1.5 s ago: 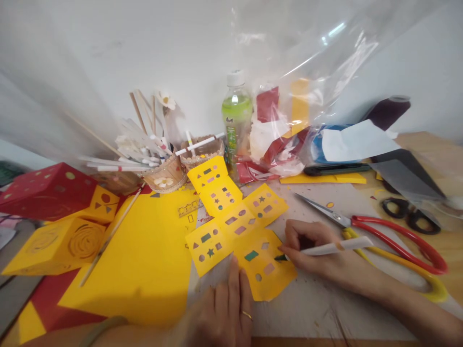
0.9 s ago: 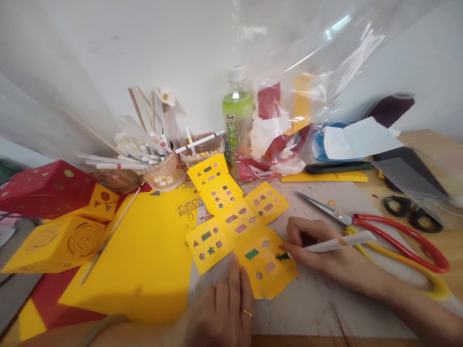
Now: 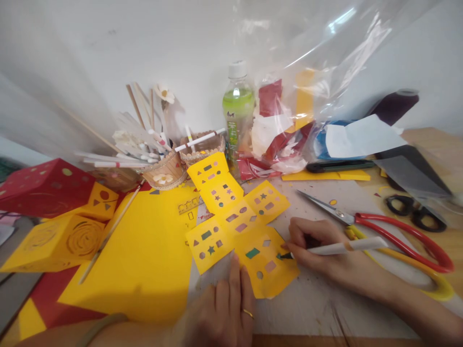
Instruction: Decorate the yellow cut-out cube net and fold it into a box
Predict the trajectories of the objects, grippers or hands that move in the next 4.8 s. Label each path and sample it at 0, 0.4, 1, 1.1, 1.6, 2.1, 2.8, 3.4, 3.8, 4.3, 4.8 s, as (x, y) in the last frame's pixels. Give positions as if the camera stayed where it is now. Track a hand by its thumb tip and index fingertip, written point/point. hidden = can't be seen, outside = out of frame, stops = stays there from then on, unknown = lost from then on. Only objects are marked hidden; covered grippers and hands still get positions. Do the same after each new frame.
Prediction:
yellow cut-out cube net: (240, 221) (240, 221) (240, 221) (240, 221) (240, 221) (240, 221) (240, 221) (240, 221) (240, 221) (247, 220) (257, 231)
white marker with dark green tip: (337, 248) (338, 250) (334, 243) (334, 243) (336, 248) (348, 233) (358, 219) (440, 341) (373, 247) (285, 195) (298, 203)
white cap of dark green marker: hidden hidden hidden hidden hidden hidden hidden (255, 307) (225, 246) (204, 204) (211, 219)
left hand: (247, 290)/(246, 270) (248, 291)/(246, 271) (247, 290)/(245, 270) (247, 290)/(246, 270) (247, 290)/(246, 270) (246, 292)/(246, 271) (254, 328)/(258, 319) (271, 330)/(282, 330) (222, 251)/(240, 250) (212, 205)/(222, 204) (220, 222)/(228, 222)
right hand: (290, 246)/(312, 252) (289, 247)/(314, 253) (289, 242)/(314, 250) (287, 241)/(312, 249) (287, 245)/(312, 251) (293, 227)/(320, 239) (341, 199)/(323, 210) (411, 311)/(388, 326) (331, 237)/(333, 238) (277, 184)/(264, 189) (273, 197)/(276, 208)

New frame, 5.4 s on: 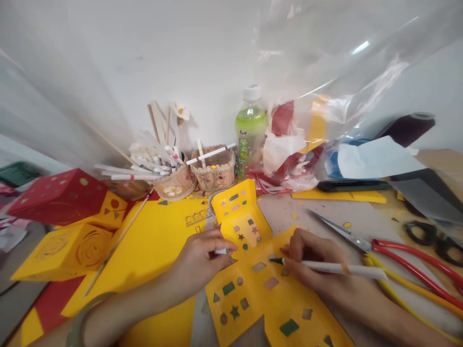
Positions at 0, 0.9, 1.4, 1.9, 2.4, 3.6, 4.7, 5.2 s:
yellow cut-out cube net: (266, 273) (266, 273) (266, 274) (266, 274) (266, 275) (266, 274) (263, 260) (258, 244)
white marker with dark green tip: (327, 268) (324, 270) (324, 266) (329, 270) (326, 268) (328, 267) (373, 242) (380, 244)
white cap of dark green marker: (221, 252) (220, 251) (221, 251) (221, 252) (221, 252) (220, 252) (215, 247) (201, 242)
left hand: (230, 251)/(239, 253) (229, 252)/(240, 252) (228, 251)/(240, 253) (228, 252)/(239, 253) (228, 251)/(240, 253) (229, 251)/(240, 253) (223, 245)/(236, 244) (214, 240)/(223, 239)
right hand: (283, 256)/(302, 268) (282, 257)/(301, 268) (283, 256)/(299, 266) (286, 259)/(303, 268) (284, 258)/(303, 268) (287, 256)/(302, 267) (324, 216)/(331, 227) (322, 210)/(309, 210)

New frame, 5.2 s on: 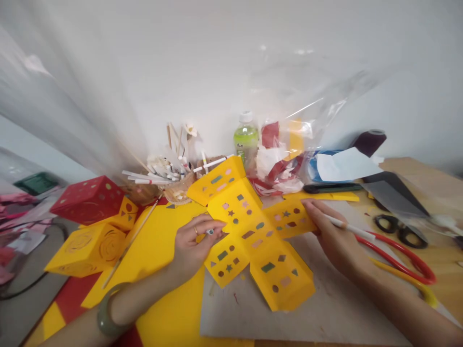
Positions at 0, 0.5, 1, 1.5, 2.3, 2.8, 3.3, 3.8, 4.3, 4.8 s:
yellow cut-out cube net: (255, 237) (253, 240) (250, 245) stops
white marker with dark green tip: (344, 226) (325, 224) (327, 251) (288, 267) (304, 292) (266, 228) (194, 161) (177, 158) hidden hidden
white cap of dark green marker: (210, 231) (214, 225) (228, 246) (240, 266) (238, 250) (237, 241) (177, 168) hidden hidden hidden
left hand: (220, 230)/(227, 228) (223, 223)/(228, 219) (240, 247)/(241, 245) (254, 273)/(248, 261) (269, 302)/(257, 309) (247, 250)/(242, 245) (156, 188)/(150, 190) (160, 190)/(164, 168) (178, 198)/(183, 173) (155, 180)/(163, 178)
right hand: (303, 203)/(295, 206) (291, 208)/(288, 215) (290, 233)/(295, 239) (260, 267)/(270, 272) (255, 283)/(258, 327) (290, 211)/(282, 211) (199, 160)/(198, 165) (176, 151)/(182, 158) (185, 160)/(171, 147) (175, 159)/(165, 146)

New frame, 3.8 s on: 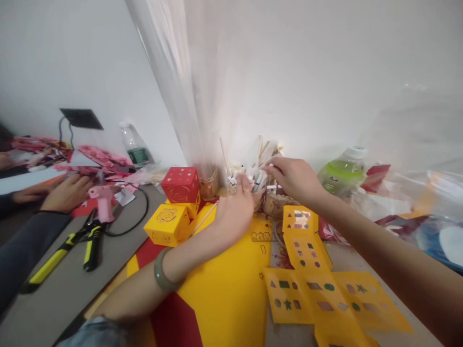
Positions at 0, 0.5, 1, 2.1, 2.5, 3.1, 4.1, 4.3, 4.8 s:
white marker with light green tip: hidden hidden hidden (398, 294) outside (392, 319) (378, 323) stops
white cap of light green marker: hidden hidden hidden (326, 274) (352, 316) (292, 262) (290, 276) stops
left hand: (239, 199)/(245, 178) (248, 211)/(259, 188) (238, 188)/(240, 187) (325, 278)/(323, 266) (350, 318)/(337, 325) (298, 267)/(296, 272) (296, 281)/(300, 282) stops
right hand: (267, 167)/(266, 175) (278, 181)/(266, 163) (264, 175)/(256, 159) (364, 257)/(361, 298) outside (342, 294)/(352, 305) (327, 294)/(341, 311) (327, 295)/(341, 312) (330, 291)/(344, 309)

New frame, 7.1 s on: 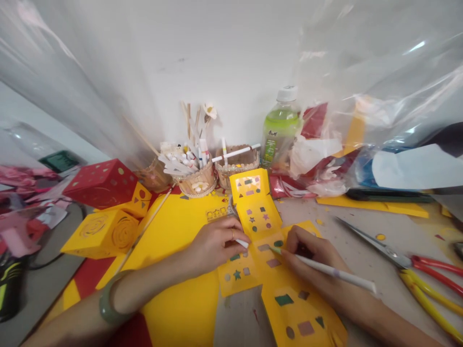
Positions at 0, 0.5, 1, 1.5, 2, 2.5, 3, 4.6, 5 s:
yellow cut-out cube net: (271, 254) (271, 256) (272, 256) (290, 260) (305, 271) stops
white marker with light green tip: (323, 268) (312, 277) (320, 273) (355, 254) (386, 252) (387, 261) (375, 269) (317, 182) (205, 150)
white cap of light green marker: (242, 243) (242, 243) (242, 244) (253, 245) (259, 254) (273, 264) (284, 273) (263, 198) (195, 162)
left hand: (248, 248)/(253, 246) (247, 248)/(252, 247) (247, 247)/(251, 247) (260, 248)/(262, 249) (268, 261)/(271, 256) (282, 275)/(283, 267) (299, 288)/(293, 280) (236, 211)/(244, 200) (192, 185)/(195, 166)
right hand: (280, 250)/(298, 261) (274, 257)/(291, 268) (278, 250)/(293, 263) (309, 221)/(308, 231) (343, 233)/(352, 250) (352, 250)/(365, 278) (353, 254)/(367, 289) (329, 170)/(323, 183) (199, 142)/(206, 143)

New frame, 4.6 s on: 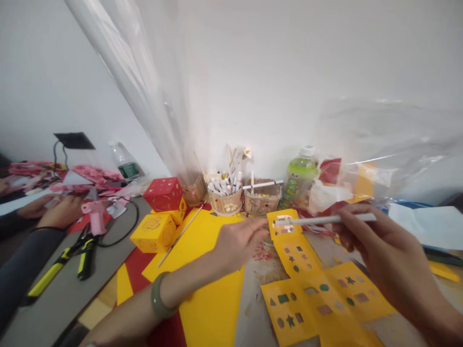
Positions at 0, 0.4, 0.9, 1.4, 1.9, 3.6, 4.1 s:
white marker with light green tip: (329, 220) (241, 180) (242, 183) (242, 183) (242, 183) hidden hidden
white cap of light green marker: (286, 224) (234, 188) hidden hidden hidden hidden hidden
white marker with pink band: (252, 182) hidden hidden hidden (275, 222) outside (397, 308)
white cap of pink marker: hidden hidden hidden hidden (265, 249) (325, 323) (290, 287)
left hand: (263, 231)/(269, 224) (227, 204)/(231, 190) (236, 211)/(235, 190) (239, 215)/(242, 196) (255, 224)/(260, 216) (335, 333)/(312, 337) (298, 294)/(297, 298)
right hand: (335, 211)/(332, 221) (240, 175)/(244, 176) (252, 177)/(254, 173) (251, 176)/(253, 173) (278, 201)/(282, 207) (370, 310)/(351, 339) (343, 290)/(361, 312)

